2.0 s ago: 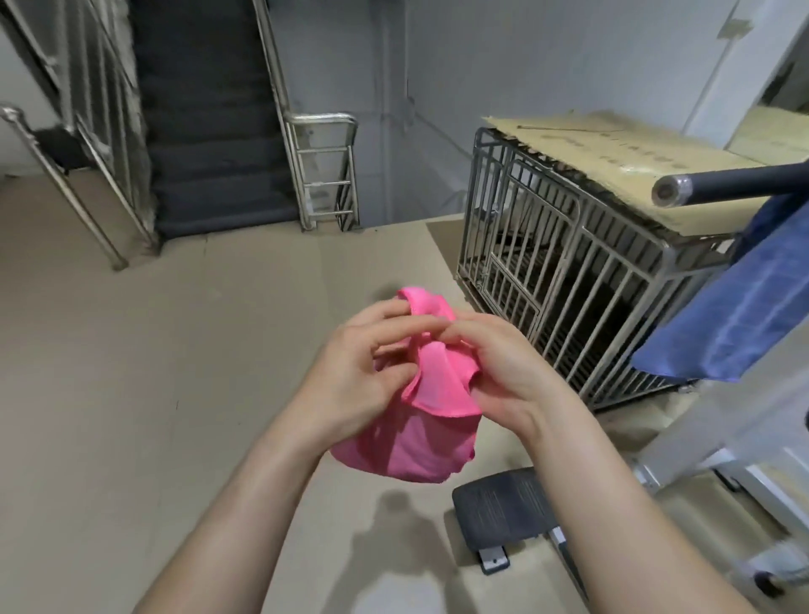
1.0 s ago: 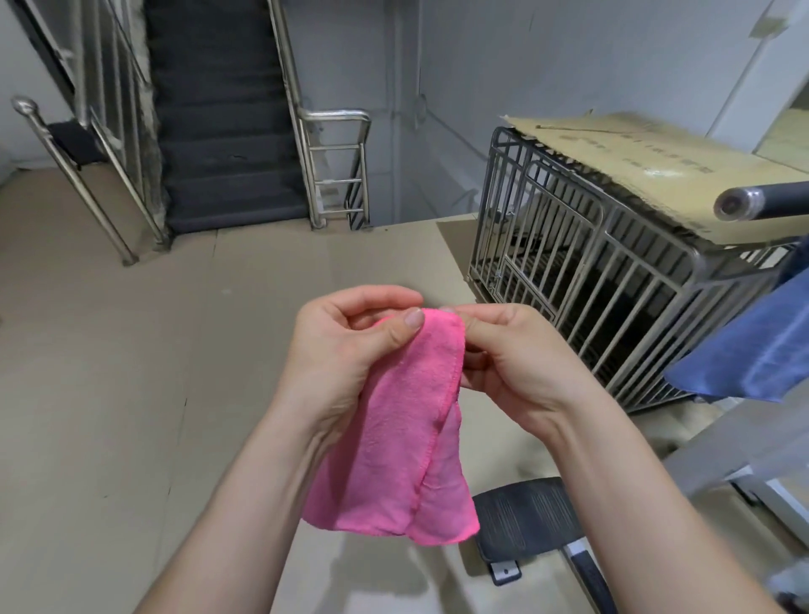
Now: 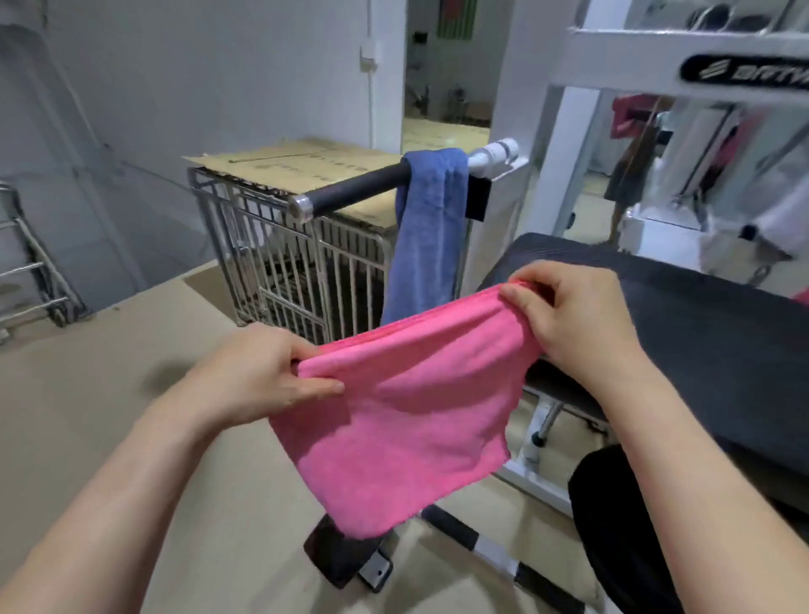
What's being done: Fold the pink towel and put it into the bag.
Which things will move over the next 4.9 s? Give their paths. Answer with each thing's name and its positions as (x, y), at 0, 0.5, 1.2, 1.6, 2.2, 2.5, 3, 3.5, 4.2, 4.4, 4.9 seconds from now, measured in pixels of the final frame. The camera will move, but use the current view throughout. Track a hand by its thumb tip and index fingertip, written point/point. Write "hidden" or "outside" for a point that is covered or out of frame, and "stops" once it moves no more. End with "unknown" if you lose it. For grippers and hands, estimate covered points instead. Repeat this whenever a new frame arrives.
pink towel: (404, 405) (699, 403) (761, 414) (624, 361) (635, 299) (655, 302) (669, 309) (669, 310) (704, 382) (734, 378) (633, 324)
left hand: (351, 386)/(315, 387) (576, 289)/(561, 286) (607, 295)/(570, 324) (549, 220)/(549, 220) (583, 310)/(580, 302) (524, 350)/(563, 329) (503, 316)/(537, 309) (504, 328)/(533, 315) (518, 437)/(529, 425) (557, 400)/(552, 402) (531, 254)/(527, 265)
right hand: (507, 285)/(505, 287) outside (798, 279)/(791, 290) (720, 264)/(725, 270) (663, 324)/(643, 295) (699, 389)/(669, 350) (769, 406)/(743, 375) (758, 415)/(760, 415) outside outside (770, 287)/(756, 283)

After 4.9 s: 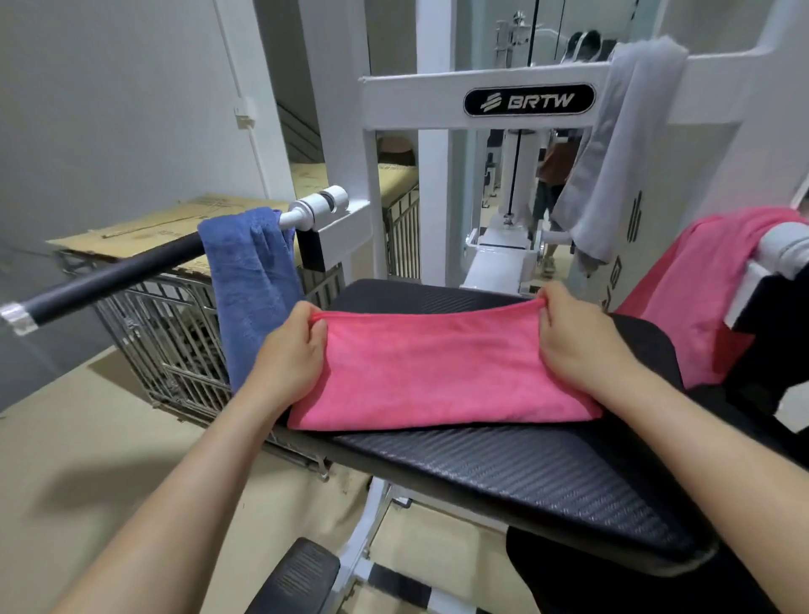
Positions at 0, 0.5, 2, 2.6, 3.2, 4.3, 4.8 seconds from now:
pink towel: (436, 370) (438, 375) (448, 352) (498, 535) hidden (432, 367) (420, 344)
left hand: (321, 315)/(324, 326) (334, 318)/(336, 323) (364, 420)/(389, 400) (442, 546)/(447, 521) unknown
right hand: (551, 310)/(542, 306) (547, 317)/(547, 317) (481, 436)/(460, 422) outside/(616, 557) unknown

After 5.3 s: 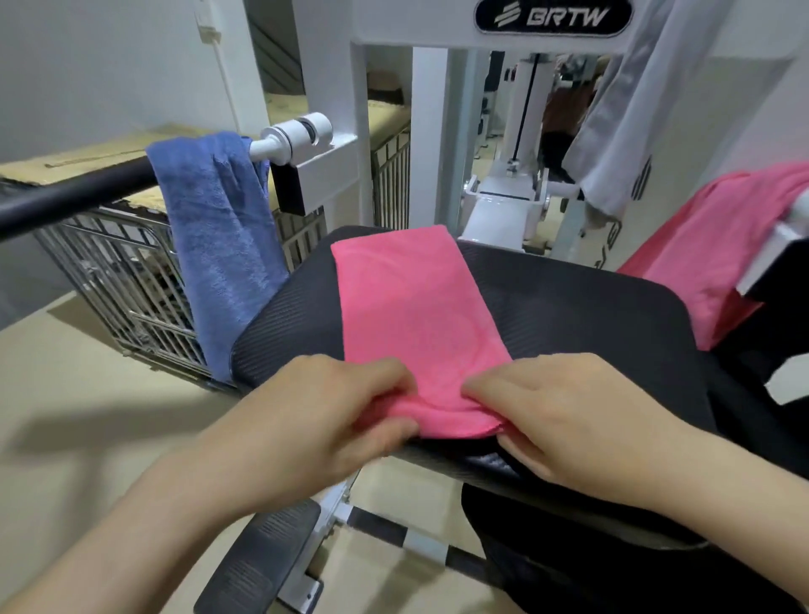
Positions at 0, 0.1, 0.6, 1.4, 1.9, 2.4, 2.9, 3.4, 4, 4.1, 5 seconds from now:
pink towel: (417, 327) (418, 338) (416, 283) (404, 291) (415, 313) (450, 270) (437, 357) (417, 355) outside outside outside
black backpack: (645, 557) (645, 557) (645, 557) (645, 557) (645, 557) (645, 557) (645, 557) (645, 557) (645, 557) (645, 557) (742, 511)
left hand: (423, 436)/(413, 400) (435, 506)/(438, 409) (384, 242)/(387, 233) (372, 240)/(366, 241) (375, 296)/(367, 275) (418, 289)/(413, 276) (376, 330)/(377, 275) (431, 462)/(448, 401) (416, 439)/(436, 417) (459, 535)/(450, 475) (565, 609)/(570, 541)
right hand: (502, 422)/(479, 409) (500, 415)/(481, 411) (429, 233)/(425, 239) (415, 227)/(431, 234) (417, 266)/(406, 228) (462, 209)/(436, 194) (525, 325)/(515, 304) (498, 433)/(461, 388) outside/(559, 574) outside outside

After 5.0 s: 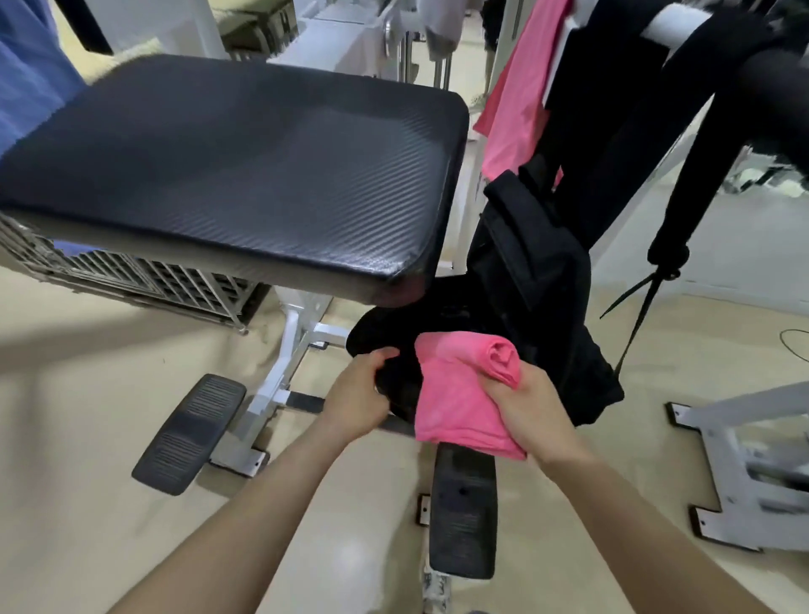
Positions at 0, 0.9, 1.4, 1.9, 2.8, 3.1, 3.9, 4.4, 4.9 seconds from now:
pink towel: (463, 390) (469, 427) (548, 478) (588, 452) (502, 570) (445, 470) (495, 548) (439, 514) (501, 510)
black backpack: (525, 304) (462, 379) (446, 468) (459, 428) (504, 481) (504, 492) (528, 473) (511, 463) (522, 460)
left hand: (380, 395)/(395, 351) outside (259, 582)/(228, 559) (296, 489)/(291, 469) (398, 580)/(389, 552) (388, 566)/(382, 538) (390, 582)/(385, 551) (388, 576)/(388, 554) (382, 584)/(374, 541)
right hand: (482, 372)/(470, 385) (503, 390)/(476, 379) (571, 407)/(565, 402) (613, 385)/(587, 381) (512, 539)/(515, 535) (471, 483)/(454, 465) (491, 505)/(470, 477) (457, 479)/(440, 450) (442, 469)/(433, 449)

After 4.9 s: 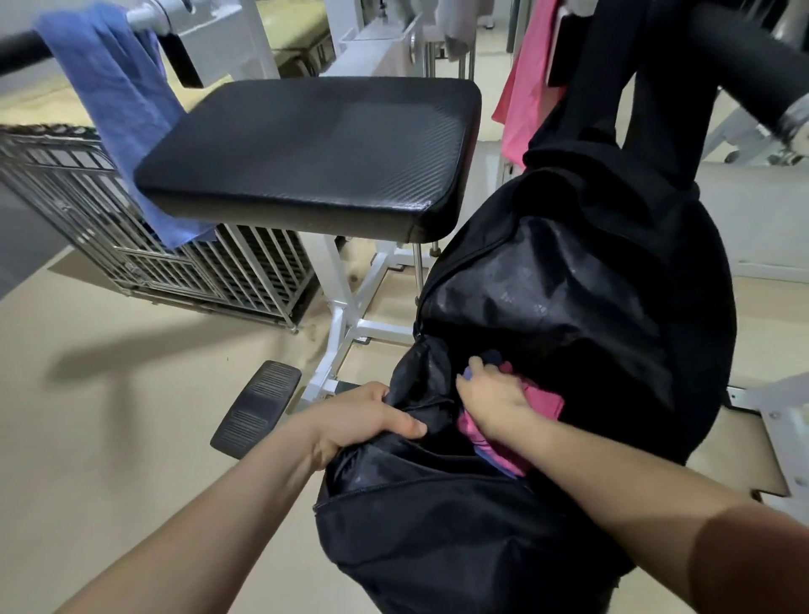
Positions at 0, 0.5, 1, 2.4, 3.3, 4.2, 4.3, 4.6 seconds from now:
pink towel: (525, 411) (472, 367) (472, 367) hidden hidden hidden hidden hidden
pink towel: (525, 89) (525, 89) (525, 89) outside (284, 235) (178, 284) (224, 260) (294, 169)
black backpack: (544, 380) (527, 348) (508, 300) (540, 297) stops
left hand: (426, 439)/(419, 424) (417, 432)/(411, 421) (401, 355)/(414, 340) outside outside outside (7, 263)/(22, 253) (55, 92)/(59, 96)
right hand: (475, 397)/(467, 382) (419, 427)/(421, 446) (480, 373)/(467, 378) outside outside/(91, 24) (283, 51)/(286, 62) (359, 78)/(368, 83) (398, 62)/(419, 73)

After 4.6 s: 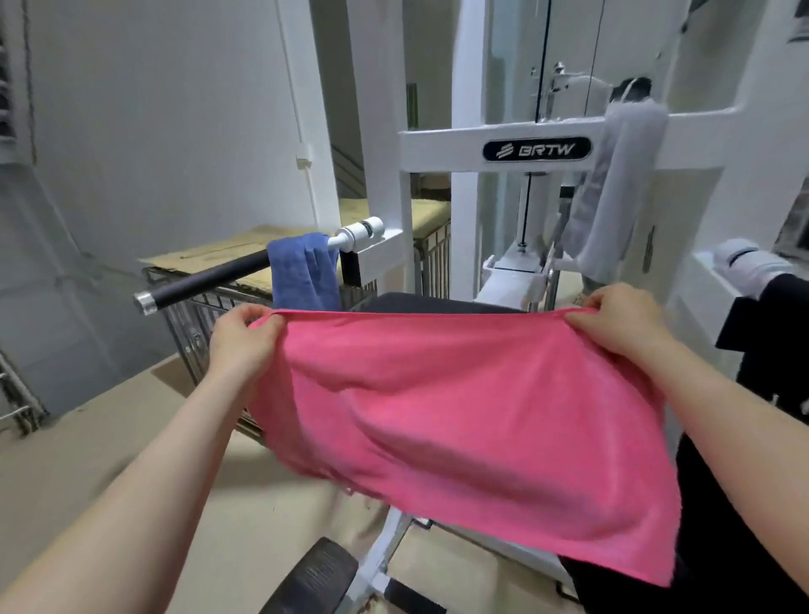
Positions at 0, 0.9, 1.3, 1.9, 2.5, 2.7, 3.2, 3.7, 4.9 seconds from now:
pink towel: (474, 418) (454, 381) (427, 368) (450, 360) (448, 364) (462, 369) (484, 375) (442, 357) (520, 399)
left hand: (280, 314)/(281, 317) (333, 333)/(349, 355) (296, 327)/(296, 317) (290, 372)/(301, 359) (602, 501)/(598, 447) (632, 458)/(613, 452) (655, 471)/(650, 440) (415, 323)/(437, 333) (521, 411)/(516, 400)
right hand: (566, 315)/(584, 324) (370, 314)/(386, 301) (375, 280)/(382, 273) (331, 342)/(341, 314) (563, 334)/(589, 325) (600, 333)/(629, 323) (629, 316)/(634, 319) (516, 242)/(509, 244) (556, 309)/(532, 303)

